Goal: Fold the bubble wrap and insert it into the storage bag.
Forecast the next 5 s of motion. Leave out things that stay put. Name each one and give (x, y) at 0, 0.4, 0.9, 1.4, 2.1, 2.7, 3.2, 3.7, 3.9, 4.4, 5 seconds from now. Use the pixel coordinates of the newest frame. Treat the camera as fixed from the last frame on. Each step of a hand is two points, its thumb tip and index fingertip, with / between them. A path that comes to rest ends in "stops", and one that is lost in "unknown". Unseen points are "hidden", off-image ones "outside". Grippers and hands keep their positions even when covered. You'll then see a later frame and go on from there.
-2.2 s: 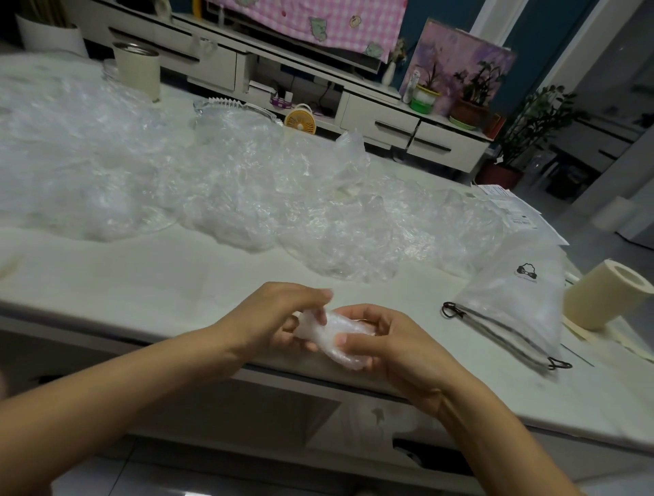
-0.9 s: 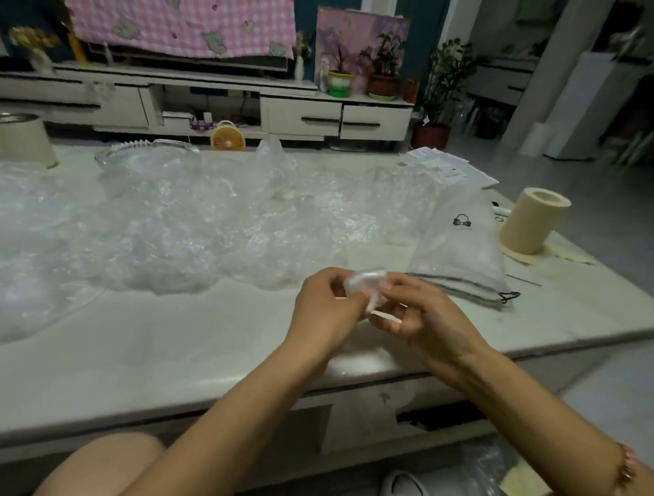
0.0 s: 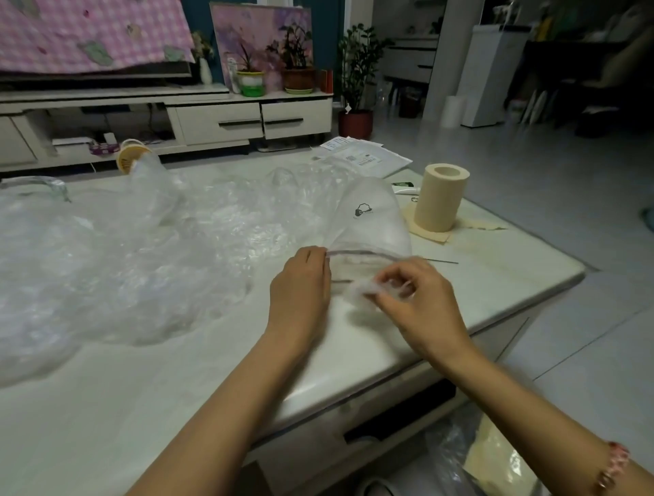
translucent drawstring storage bag: (368, 230) (377, 231) (368, 232) (378, 238) stops
clear bubble wrap piece: (370, 292) (356, 268) hidden hidden hidden hidden hidden hidden hidden hidden hidden
clear bubble wrap piece: hidden hidden hidden (170, 267) (136, 300) outside (42, 475) outside outside outside (13, 459)
left hand: (321, 254)/(322, 250) (336, 259)/(340, 262) (280, 277)/(276, 281) (198, 235)/(187, 251) (63, 233)/(58, 207) outside outside/(36, 381) outside outside outside outside
right hand: (362, 287)/(371, 282) (350, 268)/(369, 262) (356, 277)/(356, 259) (290, 274)/(288, 263) (178, 259)/(233, 221) (25, 418)/(26, 384) (77, 414)/(107, 345) outside/(17, 436) outside/(52, 458) (50, 439)/(126, 421) outside/(25, 436)

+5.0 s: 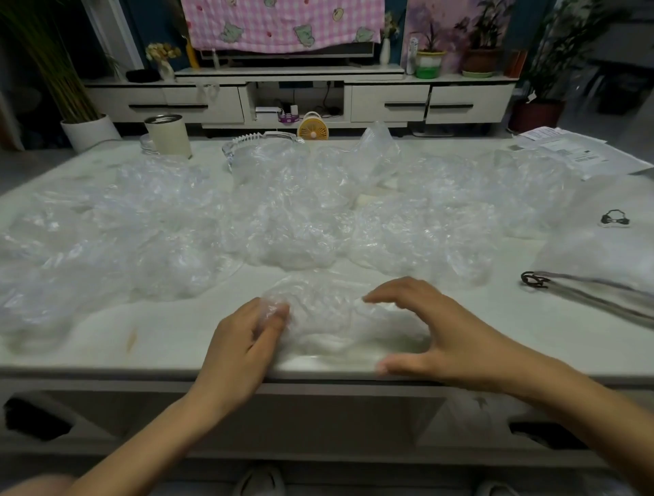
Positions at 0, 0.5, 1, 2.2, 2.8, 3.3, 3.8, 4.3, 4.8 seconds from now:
clear bubble wrap piece: (337, 315) (318, 303) (317, 305) (340, 314) (431, 380) (431, 382) (402, 353) (406, 309) (409, 303)
left hand: (286, 307)/(281, 333) (276, 278)/(257, 277) (277, 286)/(257, 277) (290, 287)/(272, 298) (384, 257)/(369, 266) (398, 302)/(412, 301) (404, 300)/(414, 304) (402, 284)/(397, 290) (393, 305)/(400, 292)
right hand: (368, 368)/(358, 302) (358, 271)/(389, 296) (376, 279)/(362, 263) (394, 304)/(388, 277) (405, 307)/(406, 308) (441, 311)/(419, 306) (468, 307)/(437, 251) (407, 319)/(415, 339) (415, 313)/(438, 329)

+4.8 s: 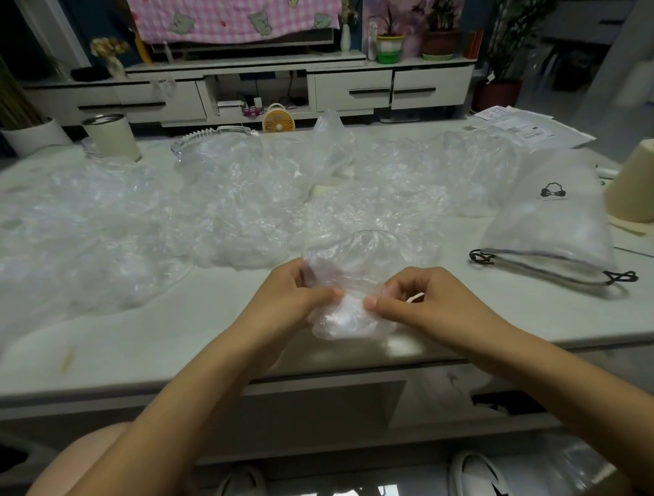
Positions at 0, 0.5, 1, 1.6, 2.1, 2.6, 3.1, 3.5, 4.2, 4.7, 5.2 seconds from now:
translucent drawstring storage bag: (552, 218) (552, 218) (552, 218) (552, 218) (552, 218) (552, 218) (552, 218) (568, 204) (546, 202) (549, 207) (556, 217)
clear bubble wrap piece: (353, 291) (374, 290) (390, 327) (388, 324) (424, 299) (468, 285) (553, 277) (574, 254) hidden hidden hidden
left hand: (339, 295)/(345, 282) (346, 301)/(360, 274) (348, 307)/(377, 322) (374, 303)/(390, 296) (420, 294)/(434, 301) (468, 281)/(465, 267) (523, 269)/(517, 263) (527, 254)/(526, 231) (518, 262)/(532, 242) (410, 265)/(391, 252) (417, 285)/(407, 284)
right hand: (358, 301)/(381, 315) (376, 301)/(368, 281) (371, 318)/(360, 312) (375, 315)/(388, 322) (424, 306)/(405, 286) (476, 289)/(459, 275) (555, 269)/(572, 252) (571, 257)/(582, 251) (563, 218)/(563, 202) (552, 235)/(546, 193) (412, 244)/(439, 215)

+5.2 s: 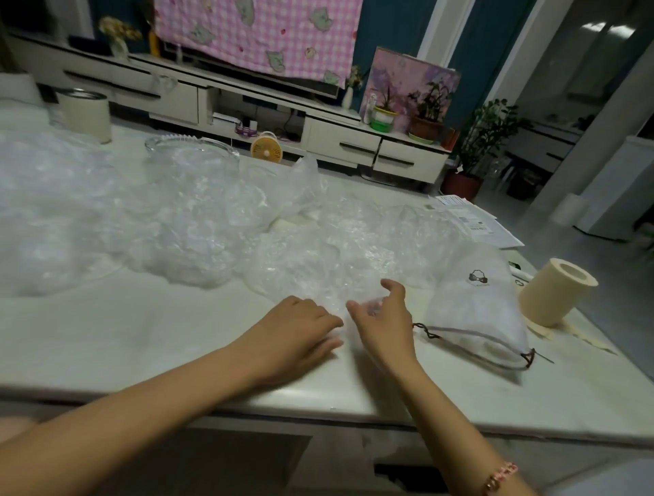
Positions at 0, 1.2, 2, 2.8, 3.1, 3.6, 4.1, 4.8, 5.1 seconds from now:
clear bubble wrap piece: (342, 297) (290, 377) (301, 362) (313, 340) (304, 334) (310, 340) (338, 396) (318, 390) (299, 366)
left hand: (341, 339)/(334, 336) (298, 349)/(294, 316) (293, 414)/(292, 380) (280, 335)/(271, 351) (273, 301)/(259, 306) (298, 316)/(259, 318) (305, 279)/(288, 274) (333, 354)/(344, 357) (309, 335)/(321, 337)
right hand: (348, 298)/(380, 277) (293, 332)/(292, 305) (316, 447)/(317, 378) (349, 323)/(355, 355) (338, 315)/(351, 328) (338, 324)/(344, 295) (320, 344)/(328, 347) (341, 343)/(322, 340) (329, 382)/(298, 324)

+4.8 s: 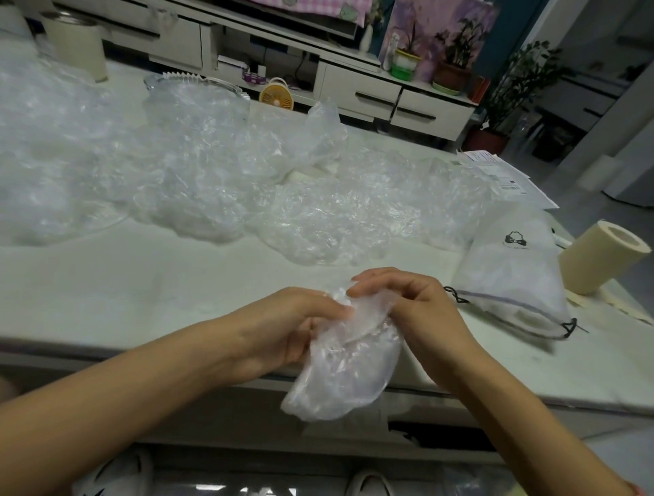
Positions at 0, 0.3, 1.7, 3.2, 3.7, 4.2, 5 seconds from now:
translucent drawstring storage bag: (513, 270) (513, 270) (513, 270) (560, 276) (515, 260) stops
clear bubble wrap piece: (345, 356) (323, 329) (376, 311) (515, 310) hidden hidden hidden
clear bubble wrap piece: (322, 225) (322, 225) (322, 225) (322, 225) (322, 225) (336, 225) (346, 242)
left hand: (361, 318)/(371, 321) (332, 297)/(344, 298) (356, 301)/(368, 302) (515, 287)/(494, 272) (471, 304)/(451, 310) (332, 235)/(319, 233) (316, 278)/(318, 269)
right hand: (367, 306)/(349, 302) (354, 347)/(322, 284) (397, 316)/(397, 324) (523, 311)/(530, 308) (501, 287)/(503, 268) (487, 265)/(483, 241) (382, 255)/(377, 249)

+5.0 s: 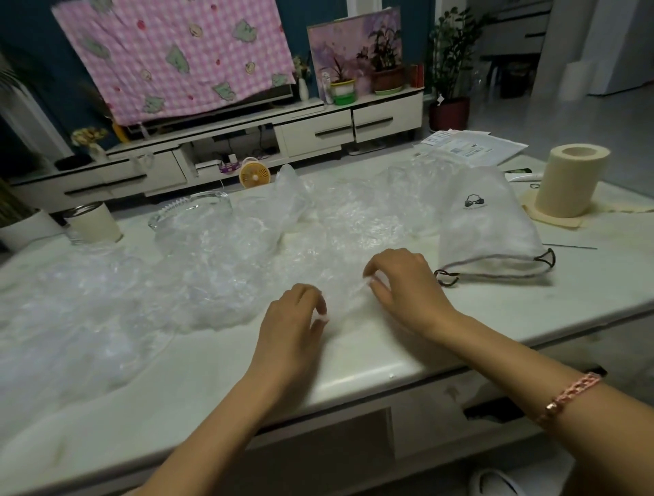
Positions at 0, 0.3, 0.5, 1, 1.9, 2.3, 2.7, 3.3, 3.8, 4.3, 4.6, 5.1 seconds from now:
clear bubble wrap piece: (337, 276) (338, 300) (349, 322) (371, 331) (379, 323) (383, 317) (396, 317) (414, 361) (404, 362) (370, 353) (365, 333) (377, 318)
left hand: (327, 316)/(324, 308) (274, 327)/(287, 299) (280, 319)/(286, 275) (386, 338)/(358, 288) (351, 327)/(350, 333) (348, 300)/(336, 300) (360, 296)/(342, 322) (351, 268)/(348, 284) (371, 303)/(391, 315) (357, 313)/(371, 314) (349, 314)/(355, 313) (387, 300)/(379, 308)
right hand: (369, 273)/(364, 269) (396, 295)/(386, 294) (427, 334)/(403, 332) (385, 332)/(369, 289) (409, 335)/(413, 326) (410, 286)/(425, 299) (431, 279)/(420, 268) (375, 309)/(380, 312) (394, 306)/(377, 322) (375, 366)/(340, 321) (371, 343)/(349, 325) (370, 318)/(379, 328)

